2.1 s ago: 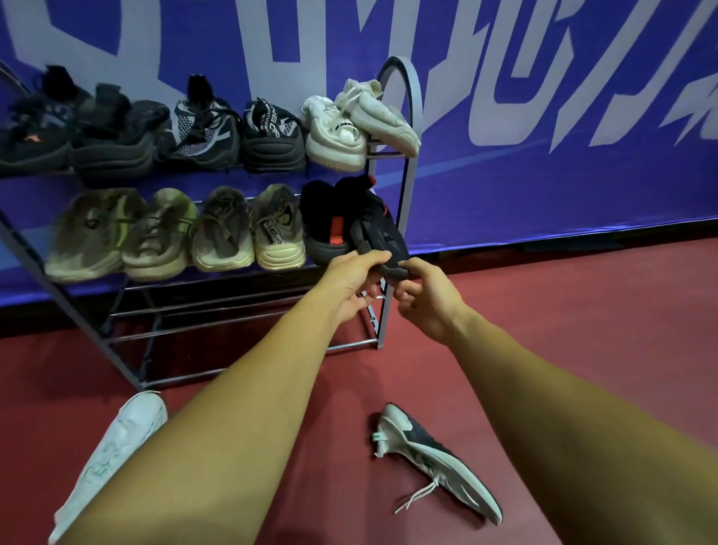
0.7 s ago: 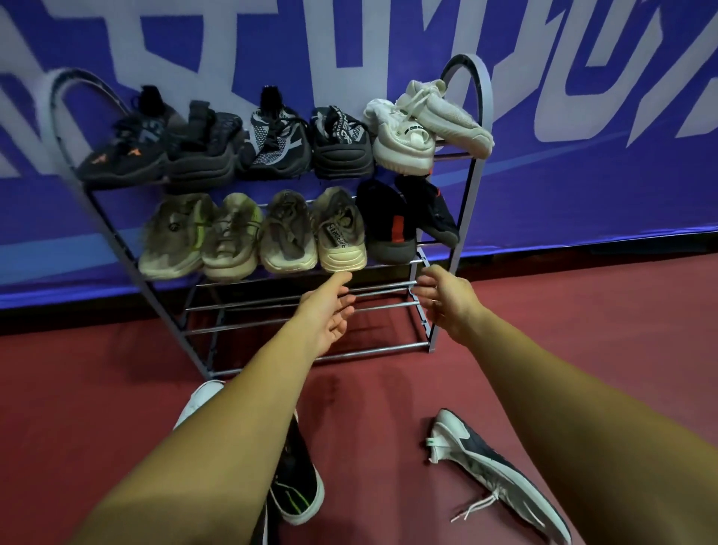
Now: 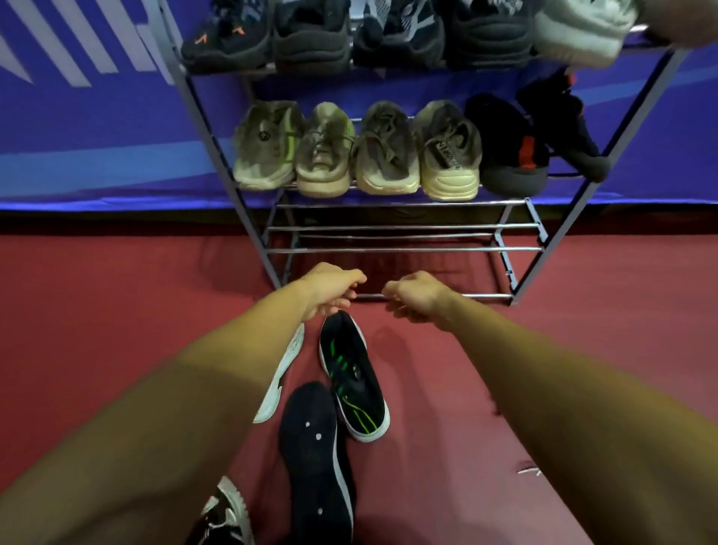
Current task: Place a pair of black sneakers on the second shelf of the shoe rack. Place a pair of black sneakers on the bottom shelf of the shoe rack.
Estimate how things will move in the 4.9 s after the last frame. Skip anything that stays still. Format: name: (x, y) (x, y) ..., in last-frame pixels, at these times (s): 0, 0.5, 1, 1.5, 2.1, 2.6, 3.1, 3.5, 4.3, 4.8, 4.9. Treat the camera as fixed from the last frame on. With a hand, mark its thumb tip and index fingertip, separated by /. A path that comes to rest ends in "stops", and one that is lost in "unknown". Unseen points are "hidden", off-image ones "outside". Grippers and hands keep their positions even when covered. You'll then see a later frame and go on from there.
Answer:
black sneaker with green stripes: (352, 375) (349, 368) (346, 358) (318, 317) (297, 244) (288, 228) stops
black sneaker with green stripes: (316, 466) (316, 466) (316, 466) (316, 466) (316, 466) (316, 466) (316, 466) (316, 466) (320, 446) (339, 342) (338, 336)
left hand: (366, 276)/(362, 286) (337, 356)/(323, 360) (343, 365)/(335, 367) (315, 342)/(320, 327) (296, 254)/(293, 255) (283, 251)/(276, 258) (285, 247)/(281, 256) (286, 286)/(291, 305) (310, 408)/(295, 417) (327, 318)/(336, 337) (328, 315)/(337, 330)
right hand: (385, 290)/(386, 298) (362, 384)/(369, 380) (389, 358)/(386, 373) (364, 326)/(350, 335) (315, 269)/(314, 254) (301, 248)/(310, 237) (294, 239)/(305, 231) (312, 304)/(320, 300) (321, 406)/(326, 406) (336, 296)/(351, 299) (338, 293)/(350, 295)

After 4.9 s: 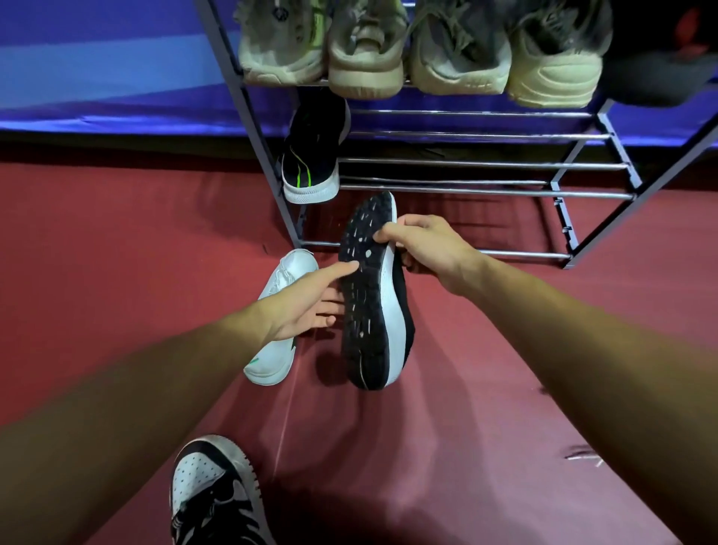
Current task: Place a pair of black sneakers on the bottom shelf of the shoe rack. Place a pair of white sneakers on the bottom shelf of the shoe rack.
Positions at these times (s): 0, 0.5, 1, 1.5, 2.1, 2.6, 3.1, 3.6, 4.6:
black sneaker with green stripes: (376, 292) (388, 201) (394, 250) (393, 226) (379, 176) (376, 160) (377, 156) stops
left hand: (360, 266)/(366, 285) (335, 186)/(373, 248) (369, 267)/(377, 259) (361, 252)/(382, 234) (362, 193)/(361, 192) (375, 201)/(369, 204) (367, 191)/(366, 201) (309, 269)/(308, 276) (268, 338)/(267, 335)
right hand: (375, 238)/(389, 241) (405, 195)/(396, 183) (443, 201)/(432, 192) (468, 205)/(458, 191) (399, 217)/(397, 207) (393, 184)/(396, 189) (393, 184)/(390, 203) (365, 229)/(363, 260) (310, 348)/(309, 347)

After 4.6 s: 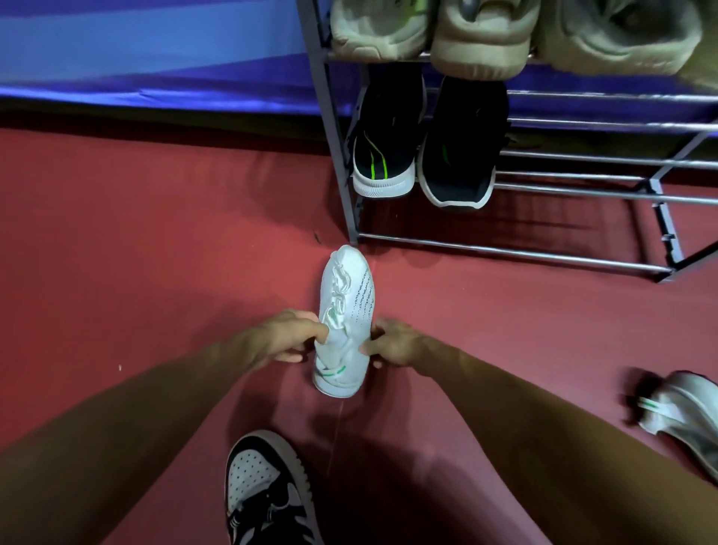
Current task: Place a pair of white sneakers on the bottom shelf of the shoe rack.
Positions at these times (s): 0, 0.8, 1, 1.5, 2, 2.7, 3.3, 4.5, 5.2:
white sneaker with green heel tab: (343, 323) (533, 342) (573, 280) (575, 174) (548, 152) stops
white sneaker with green heel tab: (687, 418) (687, 418) (687, 418) (687, 418) (687, 418) (687, 418) outside (693, 304) (688, 186)
left hand: (326, 338)/(325, 336) (500, 374)/(511, 353) (537, 313)/(531, 298) (553, 195)/(548, 215) (554, 192)/(531, 203) (591, 300)/(591, 301) (660, 394)/(659, 379) (603, 266)/(581, 290) (609, 247)/(607, 227)
right hand: (367, 351)/(366, 350) (555, 409)/(534, 375) (578, 353)/(570, 329) (593, 206)/(608, 203) (576, 154)/(571, 155) (663, 288)/(661, 294) (686, 393)/(709, 398) (674, 224)/(648, 221) (684, 173)/(678, 166)

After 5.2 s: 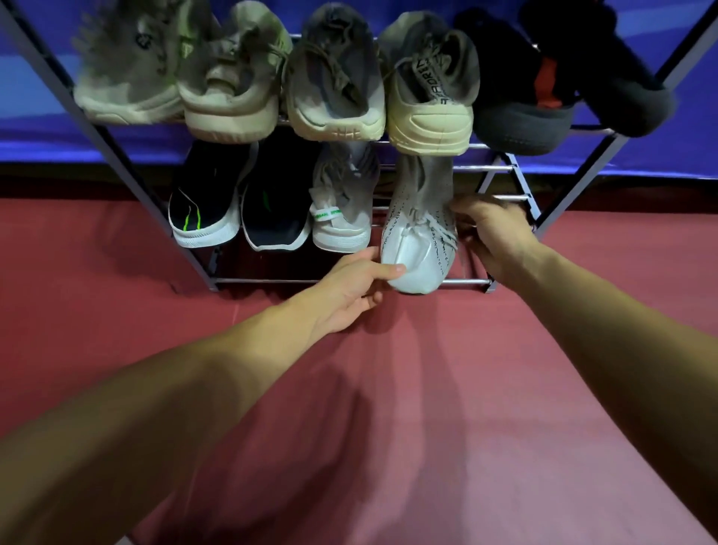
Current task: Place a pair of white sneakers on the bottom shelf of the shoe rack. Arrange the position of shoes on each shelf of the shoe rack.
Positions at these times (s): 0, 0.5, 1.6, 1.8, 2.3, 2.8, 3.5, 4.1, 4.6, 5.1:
white sneaker with green heel tab: (421, 222) (418, 205) (412, 206) stops
left hand: (405, 273)/(404, 255) (412, 241)/(403, 245) (411, 204)/(408, 227) (399, 180)/(390, 212) outside outside unknown
right hand: (448, 208)/(446, 202) (434, 237)/(446, 217) (411, 225)/(423, 237) (403, 203)/(415, 221) outside/(294, 14) outside outside outside unknown

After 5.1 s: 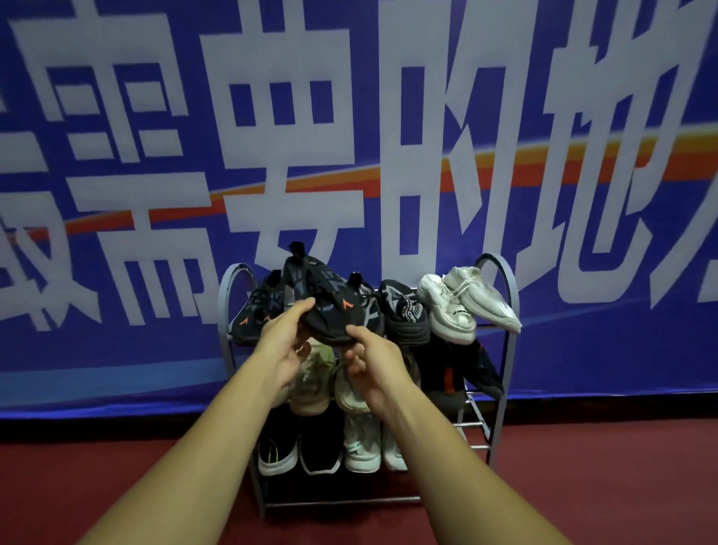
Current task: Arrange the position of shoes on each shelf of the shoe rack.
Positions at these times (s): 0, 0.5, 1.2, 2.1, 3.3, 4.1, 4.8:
black sneaker with orange marks: (323, 298) (310, 304) (305, 312) stops
left hand: (316, 304)/(316, 308) (308, 329)/(304, 329) (319, 333)/(315, 340) (414, 318)/(415, 331) (339, 290)/(365, 314) (377, 302)/(375, 308) (358, 326)/(358, 339)
right hand: (342, 332)/(345, 336) (307, 332)/(315, 338) (370, 342)/(368, 356) (417, 330)/(414, 338) (449, 310)/(441, 315) (445, 323)/(435, 325) (408, 331)/(407, 333)

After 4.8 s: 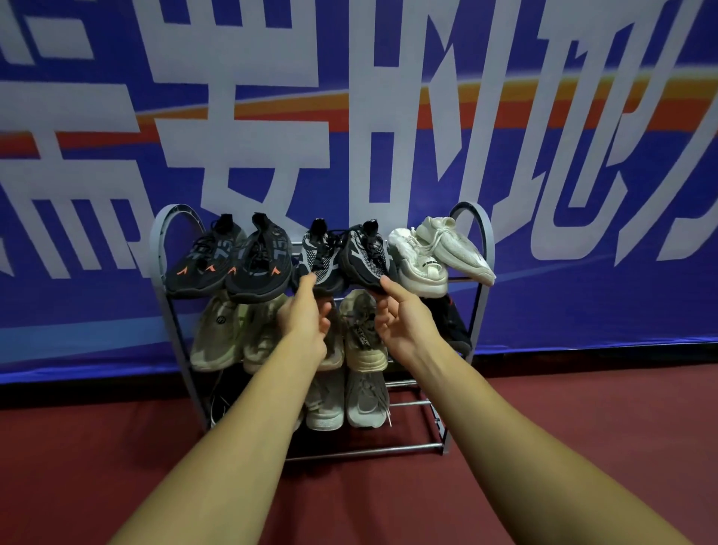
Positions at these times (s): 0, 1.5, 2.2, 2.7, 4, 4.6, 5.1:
black sneaker with white pattern: (366, 257) (389, 252) stops
cream white knit sneaker: (417, 263) (414, 254) (405, 245) (387, 244) (369, 240) (417, 241) (402, 245)
left hand: (319, 275)/(320, 290) (416, 269)/(418, 281) (367, 251)/(370, 262) (354, 238)/(351, 246) (367, 249)/(363, 245) (390, 267)/(388, 272) (375, 277)/(373, 285)
right hand: (375, 281)/(375, 284) (426, 276)/(416, 286) (427, 254)/(410, 265) (418, 259)/(423, 264) (415, 282)/(410, 289) (427, 278)/(425, 275) (416, 271)/(406, 271)

